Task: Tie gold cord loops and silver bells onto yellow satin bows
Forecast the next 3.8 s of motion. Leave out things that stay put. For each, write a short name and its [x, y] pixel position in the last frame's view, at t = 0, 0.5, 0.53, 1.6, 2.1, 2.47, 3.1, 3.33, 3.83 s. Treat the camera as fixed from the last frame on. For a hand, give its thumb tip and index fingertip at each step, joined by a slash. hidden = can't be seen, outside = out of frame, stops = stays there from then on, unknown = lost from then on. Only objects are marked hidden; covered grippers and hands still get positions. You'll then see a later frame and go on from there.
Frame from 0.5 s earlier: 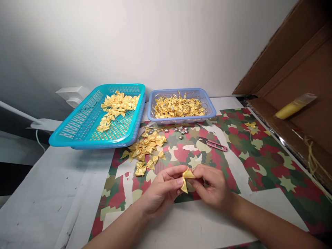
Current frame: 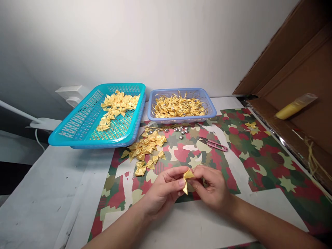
yellow satin bow: [187, 180] [189, 183] [189, 183] [189, 181] [183, 179] [187, 179] [185, 174] [186, 178] [182, 194]
left hand: [188, 183]/[187, 170] [190, 187]/[189, 172] [190, 187]/[190, 172] [189, 184]/[187, 172] [189, 177]/[189, 165] [193, 182]/[195, 171] [192, 183]/[189, 166] [191, 184]/[192, 176] [190, 176]/[188, 176]
right hand: [190, 178]/[194, 188] [189, 181]/[195, 189] [189, 181]/[195, 189] [190, 175]/[191, 186] [191, 172]/[184, 173] [192, 175]/[189, 183] [190, 174]/[185, 179] [189, 179]/[187, 183] [186, 190]/[184, 195]

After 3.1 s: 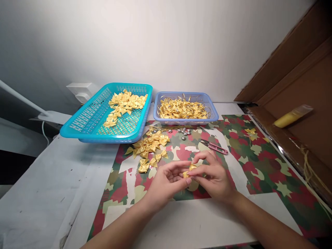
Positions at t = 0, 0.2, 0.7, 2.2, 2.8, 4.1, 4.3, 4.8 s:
yellow satin bow: [189, 172] [190, 175] [185, 191] [180, 159] stops
thin gold cord: hidden hidden [192, 173] [228, 176] [199, 168] [199, 171] [198, 168] hidden
small silver bell: [183, 138] [183, 138] [183, 138] [183, 138] [199, 146] [199, 154] [197, 152] [199, 155]
left hand: [194, 180]/[192, 165] [194, 182]/[194, 175] [193, 174]/[190, 175] [180, 150]/[178, 147] [199, 142]/[197, 147] [202, 158]/[198, 153] [200, 155]/[194, 151] [202, 158]/[196, 155]
right hand: [193, 172]/[188, 177] [192, 177]/[190, 181] [188, 187]/[186, 192] [295, 173]/[282, 167] [203, 153]/[200, 160] [203, 151]/[199, 157] [200, 156]/[200, 163] [200, 157]/[201, 164]

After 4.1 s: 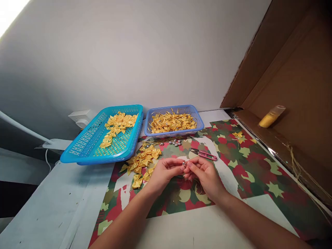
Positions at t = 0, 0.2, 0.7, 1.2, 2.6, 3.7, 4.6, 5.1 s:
yellow satin bow: [171, 172] [171, 172] [171, 172] [171, 172] [171, 172] [170, 173] [180, 177] [182, 176]
thin gold cord: [186, 181] [185, 178] hidden hidden hidden [192, 188] stops
small silver bell: [185, 164] [183, 163] [185, 165] [185, 169] [185, 176] [182, 187] [183, 182] [184, 183]
left hand: [187, 168]/[186, 164] [186, 165]/[182, 161] [188, 168]/[183, 165] [186, 166]/[184, 168] [183, 170]/[181, 176] [169, 174]/[167, 172] [185, 180]/[179, 180] [182, 179]/[178, 184]
right hand: [188, 161]/[187, 166] [185, 166]/[188, 173] [186, 167]/[189, 174] [183, 169]/[184, 173] [182, 184]/[184, 181] [241, 182]/[232, 197] [186, 173]/[187, 186] [187, 171]/[186, 184]

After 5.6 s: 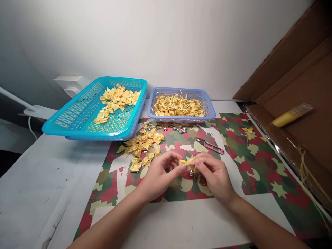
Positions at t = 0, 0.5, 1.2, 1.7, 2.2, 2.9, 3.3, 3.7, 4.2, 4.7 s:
left hand: [186, 165]/[183, 163] [187, 165]/[181, 167] [184, 168]/[183, 171] [181, 169]/[183, 172] [182, 169]/[183, 178] [182, 171]/[181, 176] stops
right hand: [196, 160]/[190, 167] [193, 168]/[198, 182] [193, 171]/[201, 184] [193, 172]/[201, 185] [193, 172]/[201, 184] [190, 173]/[192, 185] [191, 174]/[194, 186] [191, 175]/[195, 186] stops

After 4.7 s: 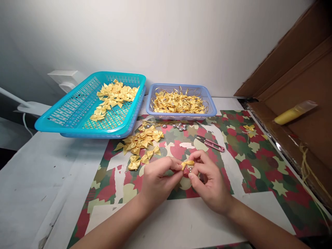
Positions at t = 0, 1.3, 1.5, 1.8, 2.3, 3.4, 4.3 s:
left hand: [181, 169]/[181, 174] [184, 168]/[184, 178] [183, 169]/[184, 178] [184, 171]/[185, 180] [180, 168]/[185, 174] stops
right hand: [191, 174]/[197, 186] [191, 174]/[200, 185] [190, 173]/[199, 185] [189, 171]/[196, 185] [187, 166]/[185, 176] stops

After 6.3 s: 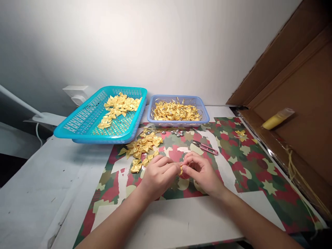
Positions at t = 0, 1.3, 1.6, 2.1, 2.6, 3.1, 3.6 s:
yellow satin bow: [181, 169] [172, 155] [168, 152] [173, 165] [168, 164] [173, 164] hidden
thin gold cord: hidden [184, 145] [198, 135] [198, 136] [195, 136] [199, 139] [193, 145]
left hand: [177, 167]/[179, 175] [171, 156]/[174, 155] [168, 155]/[172, 151] [173, 165]/[173, 164] [171, 155]/[173, 157] [176, 163]/[174, 157] [167, 189]/[177, 190]
right hand: [182, 166]/[183, 170] [192, 125]/[193, 129] [272, 53]/[273, 76] [243, 78]/[258, 90] [228, 98]/[238, 103] [231, 100]/[237, 104] [212, 101]/[221, 108]

